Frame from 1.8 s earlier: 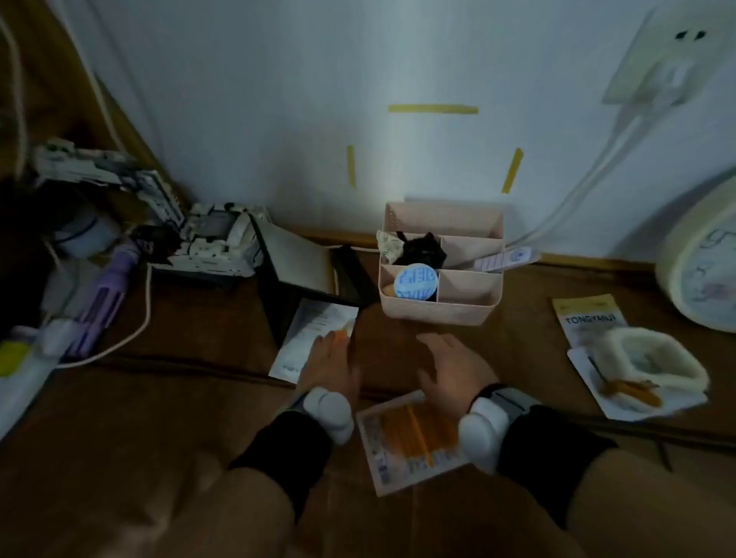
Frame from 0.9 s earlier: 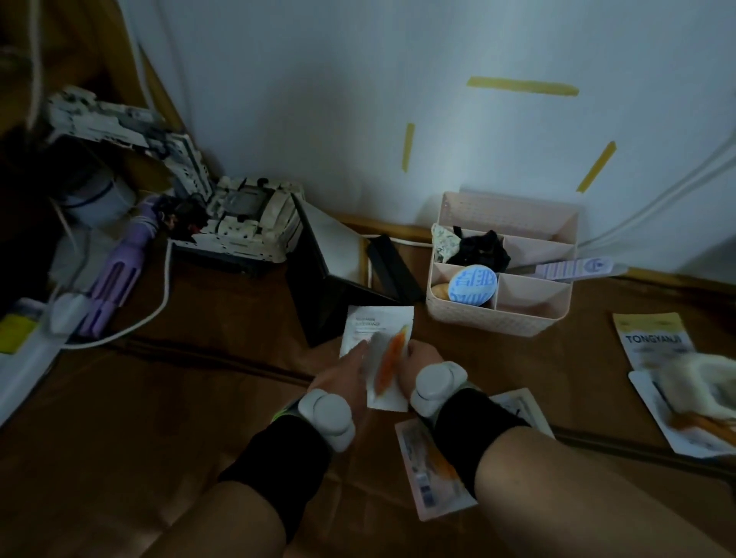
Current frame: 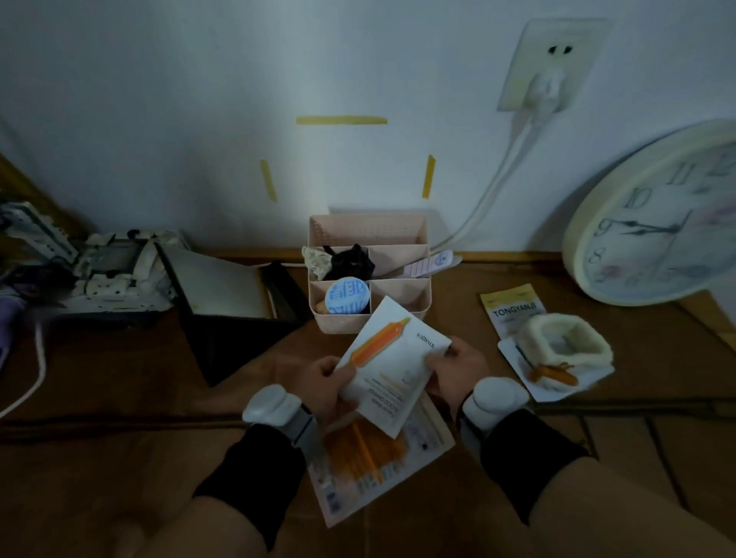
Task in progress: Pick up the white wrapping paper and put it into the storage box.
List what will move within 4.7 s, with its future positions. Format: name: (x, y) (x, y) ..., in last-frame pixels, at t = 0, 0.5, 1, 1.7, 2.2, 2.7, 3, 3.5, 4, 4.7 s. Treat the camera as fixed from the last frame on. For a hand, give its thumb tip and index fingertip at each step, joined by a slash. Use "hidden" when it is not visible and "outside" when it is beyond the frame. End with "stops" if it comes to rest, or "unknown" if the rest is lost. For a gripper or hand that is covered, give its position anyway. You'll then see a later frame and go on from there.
white sachet with orange ampoule picture: (389, 365) (426, 401) (453, 387) (460, 400) (460, 400) (460, 400) (460, 400) hidden hidden hidden
white sachet with cucumber picture: (550, 370) (550, 370) (550, 370) (550, 370) (526, 337) (498, 365) (502, 375) (464, 390) (460, 370) (444, 349)
left hand: (356, 367)/(360, 369) (413, 363)/(410, 365) (434, 375)/(413, 353) (519, 351)/(502, 328) (494, 323)/(496, 324) (446, 340)/(481, 346) (454, 350)/(476, 345) (419, 360)/(414, 357) (437, 363)/(436, 345) (418, 337)/(415, 330)
right hand: (425, 360)/(420, 350) (440, 375)/(442, 355) (477, 382)/(477, 389) (556, 367)/(551, 354) (573, 362)/(568, 369) (572, 333)/(565, 343) (520, 354)/(518, 335) (510, 377)/(500, 375) (496, 371)/(497, 343) (483, 336)/(472, 328)

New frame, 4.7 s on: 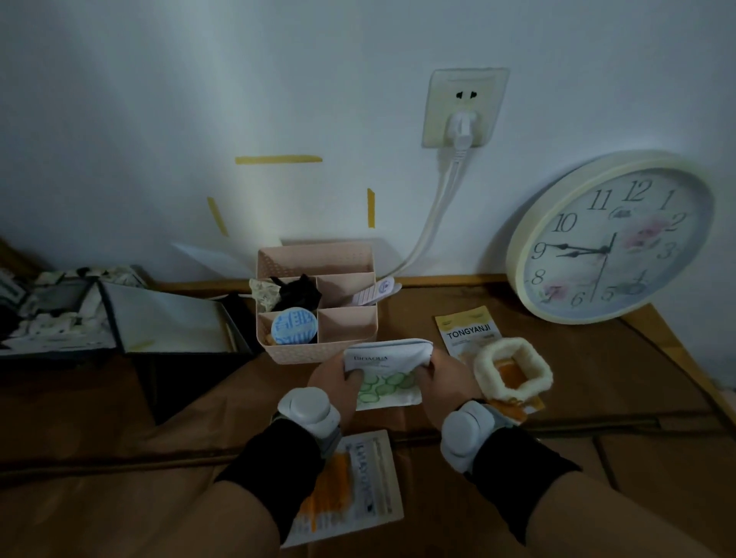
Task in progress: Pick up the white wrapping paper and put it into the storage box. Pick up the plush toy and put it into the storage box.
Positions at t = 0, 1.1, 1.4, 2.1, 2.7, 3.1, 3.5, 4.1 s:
white sachet with cucumber picture: (388, 375) (336, 249) (335, 255) stops
cream plush band with toast toy: (513, 372) (513, 372) (513, 372) (513, 372) (513, 372) (513, 372) (500, 372) (470, 364)
left hand: (358, 365)/(358, 357) (301, 241)/(301, 249) (302, 246)/(302, 255) (301, 255)/(296, 265) (294, 247)/(296, 252) (359, 268)/(359, 269) (442, 351)/(446, 338) (484, 375)/(464, 335)
right hand: (420, 361)/(413, 353) (369, 228)/(371, 239) (367, 233)/(369, 237) (366, 234)/(366, 236) (366, 234)/(368, 232) (421, 262)/(419, 264) (513, 365)/(509, 363) (475, 369)/(470, 353)

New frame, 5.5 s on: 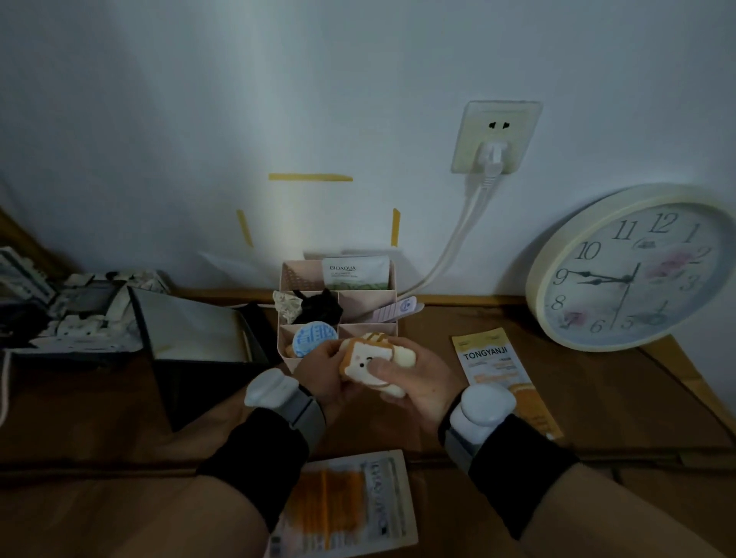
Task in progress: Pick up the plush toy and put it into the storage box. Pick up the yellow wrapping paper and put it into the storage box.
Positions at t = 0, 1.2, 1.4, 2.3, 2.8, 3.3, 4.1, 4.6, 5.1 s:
cream plush band with toast toy: (374, 362) (371, 339) (371, 339) (368, 345) stops
yellow TONGYANJI sachet: (504, 380) (504, 380) (504, 380) (504, 380) (504, 380) (515, 377) (473, 432) (433, 469) (410, 499)
yellow TONGYANJI sachet: (336, 506) (336, 506) (336, 506) (336, 506) (336, 506) (336, 506) (336, 506) (348, 504) (345, 433)
left hand: (357, 350)/(362, 344) (367, 337)/(354, 330) (362, 333)/(361, 333) (353, 347)/(362, 337) (406, 384)/(412, 372) (482, 387)/(485, 397) (409, 422)/(412, 422) (355, 496)/(341, 452) (332, 401)/(329, 401)
right hand: (366, 363)/(370, 344) (382, 334)/(394, 340) (377, 338)/(377, 338) (385, 350)/(375, 340) (469, 397)/(467, 370) (496, 411)/(501, 405) (477, 412)/(464, 417) (456, 444)/(452, 425) (443, 435)/(455, 417)

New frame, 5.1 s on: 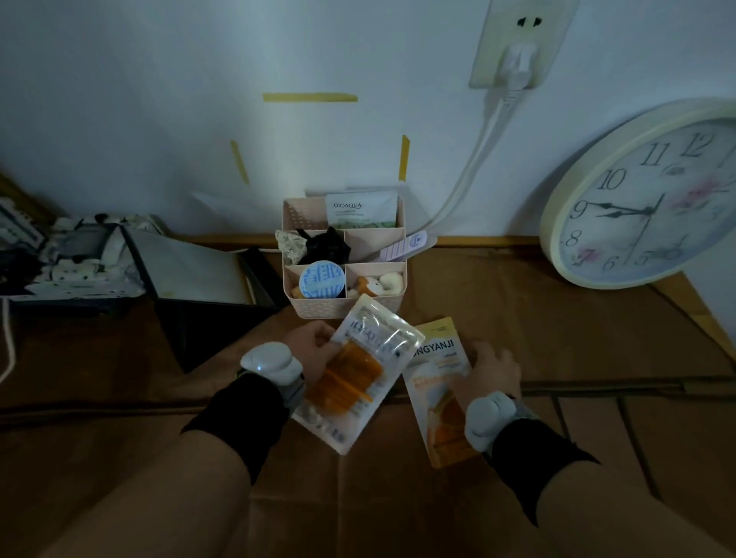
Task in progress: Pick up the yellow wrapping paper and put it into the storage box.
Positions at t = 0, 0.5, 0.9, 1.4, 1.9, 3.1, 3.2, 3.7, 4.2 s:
yellow TONGYANJI sachet: (444, 391) (444, 391) (444, 391) (444, 391) (470, 396) hidden hidden hidden hidden
yellow TONGYANJI sachet: (354, 374) (387, 333) (400, 372) (390, 383) (410, 388) (404, 336) (405, 338) (379, 246) (315, 138)
left hand: (342, 341)/(339, 340) (355, 345)/(358, 336) (358, 361)/(370, 358) (396, 359)/(395, 343) (386, 403)/(378, 405) (372, 327)/(375, 321) (372, 330)/(370, 328) (338, 234)/(342, 245) (279, 141)/(281, 150)
right hand: (454, 370)/(465, 354) (419, 348)/(410, 355) (427, 355)/(413, 349) (411, 359)/(404, 367) (469, 369)/(475, 358) (430, 318)/(426, 312) (433, 320)/(425, 322) (418, 230)/(413, 223) (364, 131)/(365, 143)

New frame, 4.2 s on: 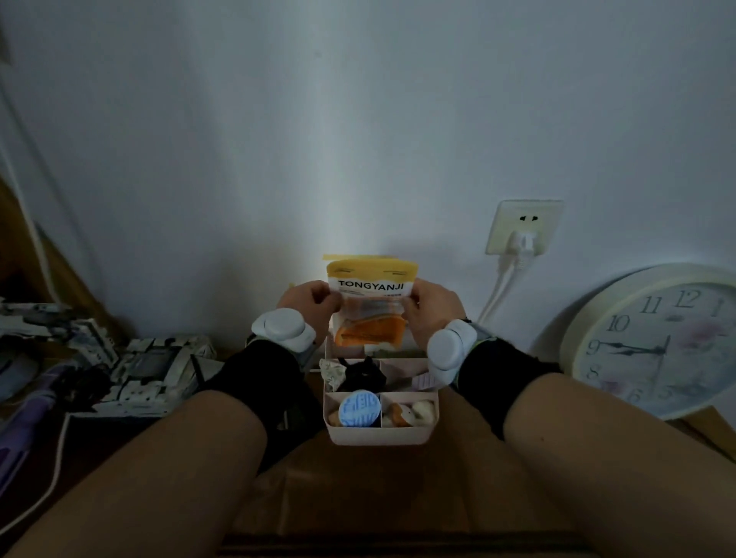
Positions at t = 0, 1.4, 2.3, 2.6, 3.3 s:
yellow TONGYANJI sachet: (370, 303) (361, 336) stops
left hand: (338, 297)/(340, 307) (331, 329)/(333, 329) (332, 333)/(326, 330) stops
right hand: (405, 292)/(405, 298) (422, 327)/(415, 325) (423, 326)/(417, 322) (425, 326)/(418, 321) (430, 329)/(423, 323)

